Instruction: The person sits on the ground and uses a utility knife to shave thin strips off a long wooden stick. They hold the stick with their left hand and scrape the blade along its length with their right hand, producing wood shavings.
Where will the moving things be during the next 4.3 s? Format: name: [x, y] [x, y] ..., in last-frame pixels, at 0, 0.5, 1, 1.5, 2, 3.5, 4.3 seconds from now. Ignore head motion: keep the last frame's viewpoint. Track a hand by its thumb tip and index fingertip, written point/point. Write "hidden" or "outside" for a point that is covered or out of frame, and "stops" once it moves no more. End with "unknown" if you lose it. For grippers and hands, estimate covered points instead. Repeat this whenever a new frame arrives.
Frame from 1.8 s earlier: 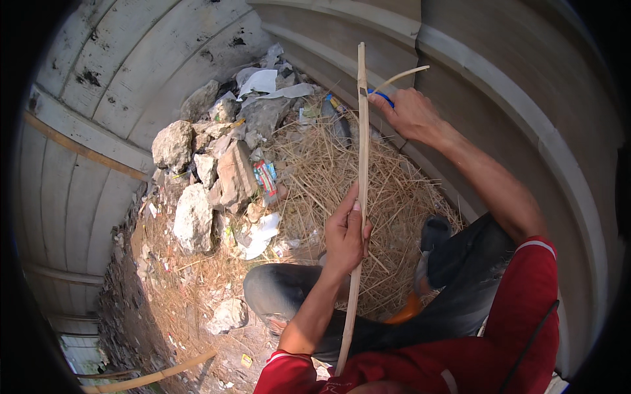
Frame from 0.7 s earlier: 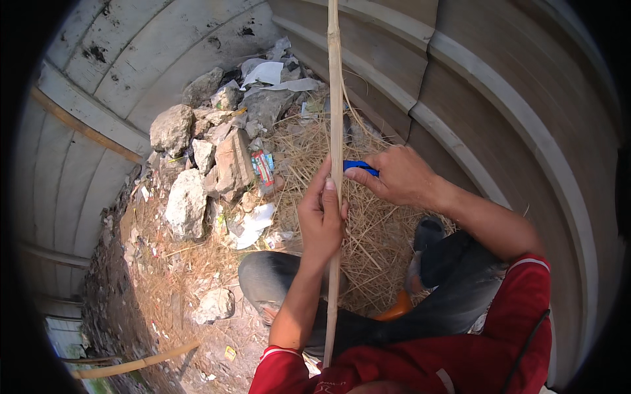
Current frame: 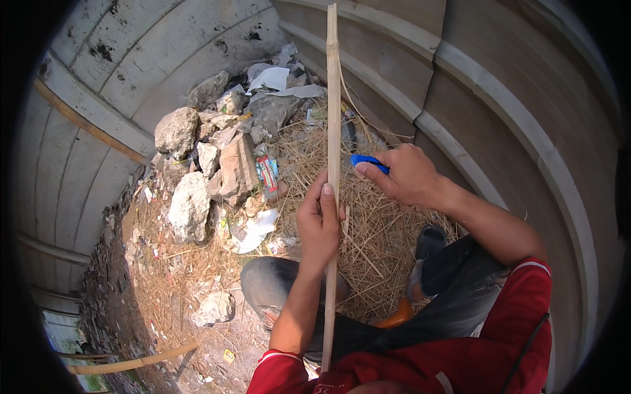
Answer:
long bamboo stick: [333, 182] [370, 192] [391, 183] [388, 168] [399, 181] [372, 203] [368, 207]
blue utility knife: [371, 163] [400, 96] [417, 83] [444, 94] [449, 105] [418, 184] [417, 181]
left hand: [329, 188]/[333, 172] [361, 193]/[372, 194] [383, 171]/[406, 174] [389, 172]/[389, 175] [400, 206]/[398, 205] [391, 181]/[387, 162] [394, 174]/[389, 161]
right hand: [358, 175]/[382, 178] [382, 109]/[403, 123] [403, 87]/[422, 104] [416, 100]/[430, 77] [429, 97]/[427, 84] [406, 194]/[408, 200] [403, 189]/[406, 195]

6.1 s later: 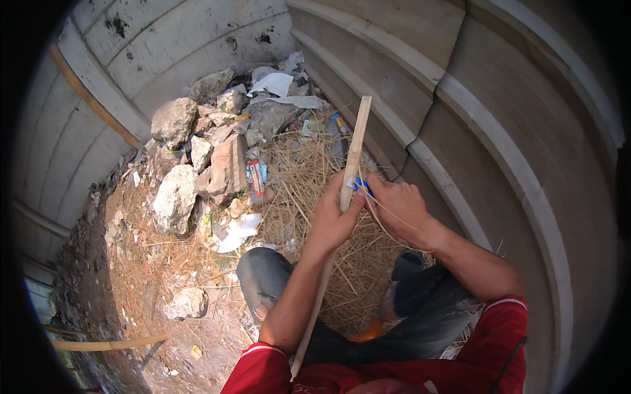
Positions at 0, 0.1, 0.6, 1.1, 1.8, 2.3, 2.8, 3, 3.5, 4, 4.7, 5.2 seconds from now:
long bamboo stick: [335, 234] [336, 233] [334, 233] [335, 238] [352, 230] [338, 221] [342, 225] [349, 227] [354, 209] [343, 214] [358, 215] [359, 215]
blue utility knife: [363, 185] [361, 184] [363, 176] [362, 168] [395, 153] [393, 163] [399, 160] [385, 162] [387, 147] [368, 160] [402, 131] [415, 138]
left hand: [364, 188]/[356, 174] [367, 189]/[362, 178] [359, 187]/[354, 176] [356, 188]/[361, 177] [378, 203]/[367, 180] [358, 192]/[361, 174] [345, 179]/[366, 173] [350, 184]/[369, 177] [370, 206]/[367, 179] [354, 208]/[347, 177] [364, 221]/[367, 188] [366, 220]/[367, 189]
right hand: [366, 196]/[375, 186] [360, 195]/[362, 189] [363, 183]/[375, 175] [359, 183]/[362, 186] [372, 165]/[377, 161] [380, 168]/[394, 159] [369, 176]/[379, 163] [361, 173]/[367, 170] [384, 155]/[394, 165] [365, 168]/[382, 174] [393, 132]/[409, 139] [395, 136]/[402, 122]

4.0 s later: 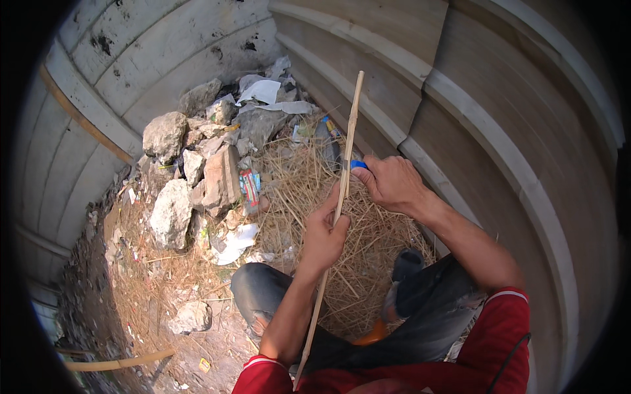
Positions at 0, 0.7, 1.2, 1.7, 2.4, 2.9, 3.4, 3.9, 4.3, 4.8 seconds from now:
long bamboo stick: [336, 222] [352, 221] [353, 221] [362, 221] [347, 215] [367, 201] [346, 194] [345, 192] [345, 202] [341, 203]
blue utility knife: [358, 164] [391, 133] [404, 139] [432, 137] [396, 159] [409, 147] [378, 173] [365, 189] [366, 175] [356, 198]
left hand: [347, 215]/[338, 184] [358, 227]/[359, 193] [360, 226]/[360, 194] [369, 230]/[370, 195] [349, 198]/[352, 180] [367, 210]/[364, 186] [351, 202]/[345, 177] [350, 202]/[344, 178] [356, 209]/[350, 184] [351, 214]/[344, 189]
right hand: [355, 173]/[374, 178] [381, 135]/[398, 140] [383, 139]/[389, 123] [425, 108]/[418, 121] [378, 165]/[391, 164] [379, 138]/[381, 146] [366, 175]/[378, 182] [354, 195]/[368, 199] [367, 168]/[383, 175] [353, 201]/[366, 193]

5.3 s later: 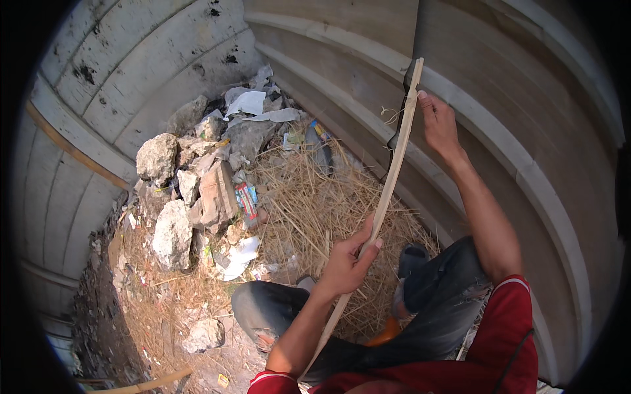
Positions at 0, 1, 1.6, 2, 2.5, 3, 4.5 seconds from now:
long bamboo stick: [379, 219] [108, 195] [268, 265] [284, 213] [347, 174] [317, 206] [334, 244]
blue utility knife: [353, 198] [364, 183] [337, 209] [302, 156] [347, 99] [349, 186] [333, 151]
right hand: [416, 95]/[420, 112] [344, 199]/[370, 194] [302, 184]/[303, 203] [278, 147]/[279, 151] [314, 99]/[303, 82] [343, 199]/[343, 190] [346, 160]/[353, 152]

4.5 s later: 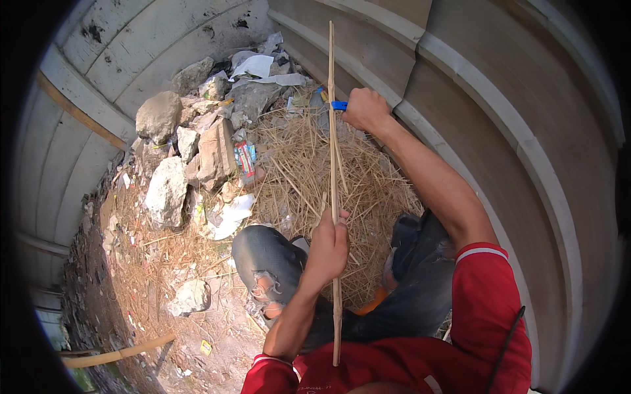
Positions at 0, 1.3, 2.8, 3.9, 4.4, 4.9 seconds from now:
long bamboo stick: [334, 192] [336, 184] [281, 199] [322, 198] [340, 202] [334, 194]
blue utility knife: [340, 105] [361, 85] [429, 32] [333, 191] [343, 110] [347, 95]
left hand: [342, 224]/[346, 219] [342, 228]/[348, 221] [298, 234]/[302, 222] [334, 221]/[334, 215] [352, 237]/[350, 232] [345, 244]/[341, 242]
right hand: [352, 115]/[359, 110] [351, 97]/[353, 80] [408, 25]/[405, 38] [349, 194]/[353, 186] [358, 119]/[361, 115] [351, 110]/[358, 109]

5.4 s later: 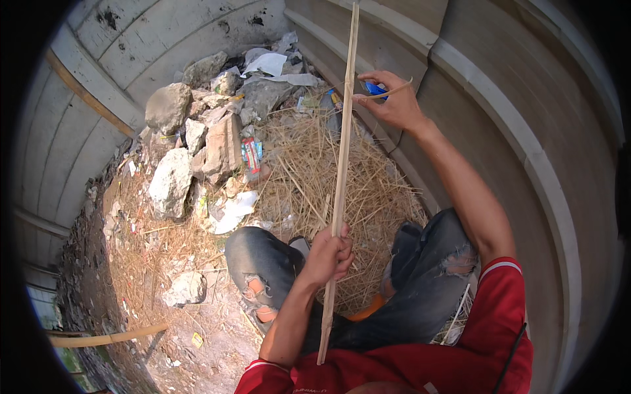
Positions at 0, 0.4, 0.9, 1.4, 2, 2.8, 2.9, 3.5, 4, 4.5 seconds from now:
long bamboo stick: [341, 185] [353, 184] [358, 182] [325, 176] [322, 178] [358, 203] [352, 200] [347, 202] [348, 200] [352, 199]
blue utility knife: [376, 91] [374, 92] [391, 84] [366, 124] [335, 207] [372, 114] [365, 108] [375, 129] [372, 110] [365, 96]
left hand: [346, 241]/[341, 239] [352, 249]/[352, 242] [358, 249]/[357, 243] [342, 234]/[338, 232] [333, 221]/[329, 218] [361, 242]/[356, 229] [356, 239]/[351, 225] [348, 242]/[349, 227] [348, 240]/[347, 222] [354, 249]/[352, 232]
right hand: [358, 99]/[365, 87] [359, 93]/[361, 84] [380, 65]/[375, 78] [361, 139]/[381, 146] [352, 209]/[357, 201] [385, 114]/[388, 114] [379, 110]/[382, 110] [383, 149]/[396, 145] [365, 118]/[360, 107] [356, 105]/[359, 107]

